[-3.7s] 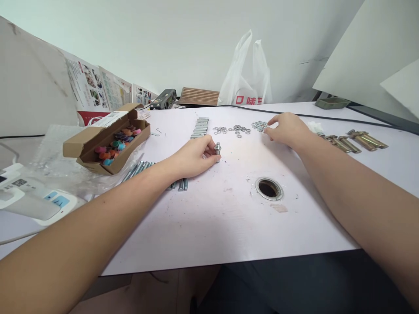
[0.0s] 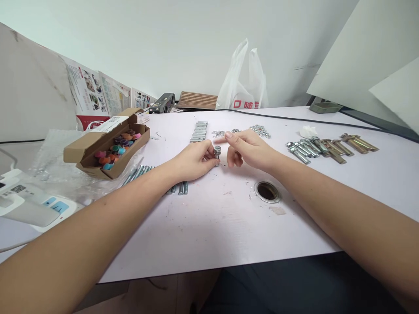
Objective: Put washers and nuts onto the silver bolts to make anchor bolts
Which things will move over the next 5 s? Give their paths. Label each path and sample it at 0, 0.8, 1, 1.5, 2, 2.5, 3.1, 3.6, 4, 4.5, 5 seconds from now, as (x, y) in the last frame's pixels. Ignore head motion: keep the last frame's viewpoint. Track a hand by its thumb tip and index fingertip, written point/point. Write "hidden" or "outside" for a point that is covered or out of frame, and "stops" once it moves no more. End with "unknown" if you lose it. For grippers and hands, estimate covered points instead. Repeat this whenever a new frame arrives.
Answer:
silver bolt: hidden hidden hidden hidden (189, 181) (189, 181) (198, 178) (212, 165) (217, 162) (216, 161) (213, 154)
silver metal sleeve: hidden hidden hidden hidden hidden hidden hidden hidden (211, 130) (213, 140) (212, 155)
left hand: (220, 161)/(214, 159) (219, 161)/(212, 161) (223, 164)/(214, 165) (219, 164)/(212, 166) (216, 152)/(205, 160) (199, 129)/(191, 155) (192, 145)/(190, 154) (195, 148)/(194, 148) (217, 134)/(220, 136) (221, 149)/(219, 151) (217, 164)/(215, 164)
right hand: (226, 130)/(234, 156) (215, 154)/(217, 156) (219, 149)/(227, 157) (296, 115)/(314, 125) (279, 123)/(289, 131) (187, 186)/(209, 185) (201, 190)/(211, 188) (221, 162)/(220, 167) (215, 156)/(221, 163) (212, 160)/(224, 165) (244, 143)/(243, 143)

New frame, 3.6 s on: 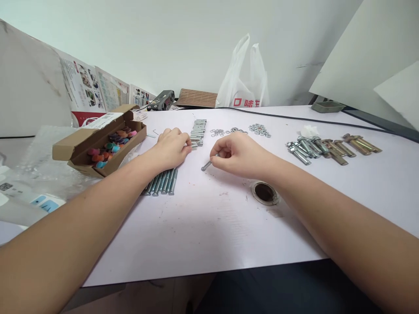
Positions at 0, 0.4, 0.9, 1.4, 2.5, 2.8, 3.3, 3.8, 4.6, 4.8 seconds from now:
silver bolt: (208, 165) (212, 162) (212, 161) (209, 154) stops
silver metal sleeve: hidden (207, 128) (209, 139) (209, 154) stops
left hand: (192, 147)/(191, 147) (213, 133)/(217, 134) (218, 148)/(216, 150) (213, 164)/(212, 163) stops
right hand: (218, 162)/(216, 167) (211, 156)/(217, 163) (208, 160)/(220, 165) (242, 142)/(241, 142) (211, 137)/(226, 147) (212, 139)/(213, 135) (213, 137)/(216, 141) (209, 143)/(213, 152) (263, 139)/(264, 136) (265, 139)/(271, 139)

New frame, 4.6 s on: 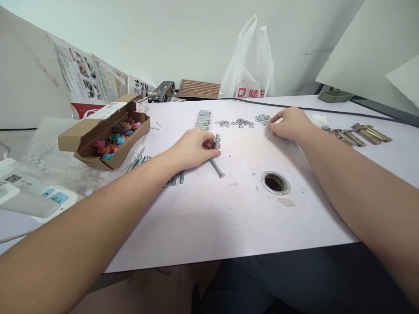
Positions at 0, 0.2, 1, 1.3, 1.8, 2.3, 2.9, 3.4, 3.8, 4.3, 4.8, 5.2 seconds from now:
silver bolt: (217, 142) (217, 142) (216, 144) (218, 145) (217, 145) (218, 142) (217, 142) (216, 143) (216, 143) (219, 147) (217, 144) (226, 145)
silver metal sleeve: (217, 145) (217, 144) (216, 145) (218, 146) hidden hidden hidden (216, 145) (216, 145) (218, 148) (217, 146) (226, 146)
right hand: (269, 129)/(270, 126) (271, 130)/(277, 130) (218, 137)/(218, 138) (215, 138)/(217, 140) (218, 142)/(213, 141) (215, 143)/(217, 136) (214, 146)/(219, 138) (223, 121)/(233, 145) (227, 114)/(235, 145) (227, 115)/(242, 148) (230, 113)/(242, 141) (224, 140)/(238, 147)

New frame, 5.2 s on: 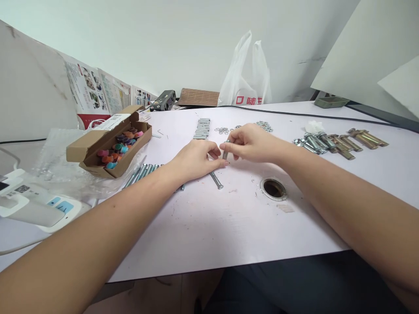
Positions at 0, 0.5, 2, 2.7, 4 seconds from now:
silver bolt: (216, 180) (216, 180) (219, 155) stops
left hand: (227, 161)/(218, 160) (218, 155)/(198, 163) (222, 162)/(216, 166) (196, 144)/(199, 140) (229, 144)/(226, 144)

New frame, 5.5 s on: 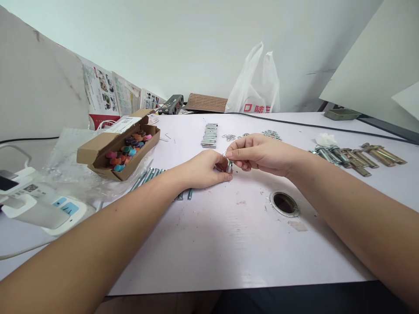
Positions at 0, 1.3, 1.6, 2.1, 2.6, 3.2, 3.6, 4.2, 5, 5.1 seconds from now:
right hand: (225, 157)/(230, 164) (279, 138)/(289, 140) (276, 145)/(281, 143) (278, 145)/(281, 144) (272, 133)/(281, 139) (232, 167)/(225, 161) (235, 166)/(219, 166) (233, 167)/(248, 166) (235, 173)/(256, 172) (234, 169)/(246, 167)

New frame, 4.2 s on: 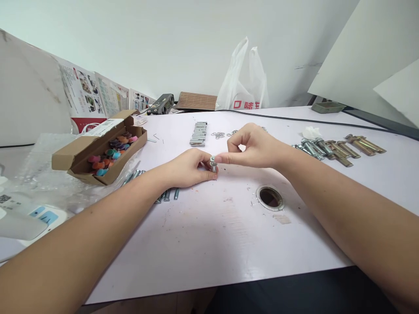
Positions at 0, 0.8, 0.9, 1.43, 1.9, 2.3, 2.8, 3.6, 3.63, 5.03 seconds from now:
silver bolt: (213, 165) (214, 167) (214, 166) (215, 164) (215, 161) (213, 162) (211, 164) (215, 163) (217, 161) (252, 141)
silver metal sleeve: (213, 167) (213, 166) (213, 166) (213, 165) (213, 162) (212, 164) (211, 165) (215, 165) (217, 162) (252, 142)
silver hex nut: (213, 160) (216, 164) (216, 164) (221, 161) (219, 158) (215, 158) (212, 158) (216, 151) (217, 148) hidden
left hand: (217, 177)/(215, 177) (217, 175)/(214, 176) (217, 175)/(214, 176) (213, 171)/(215, 171) (213, 170)/(212, 173) (214, 172)/(203, 176) (215, 175)/(210, 175) (217, 178)/(213, 175) (218, 179)/(213, 176) (219, 161)/(213, 164)
right hand: (216, 164)/(232, 163) (220, 171)/(241, 168) (219, 167)/(231, 164) (221, 169)/(218, 164) (213, 170)/(213, 165) (202, 163)/(216, 162) (212, 146)/(224, 159) (215, 157)/(224, 166) (216, 155)/(227, 164) (253, 129)/(266, 139)

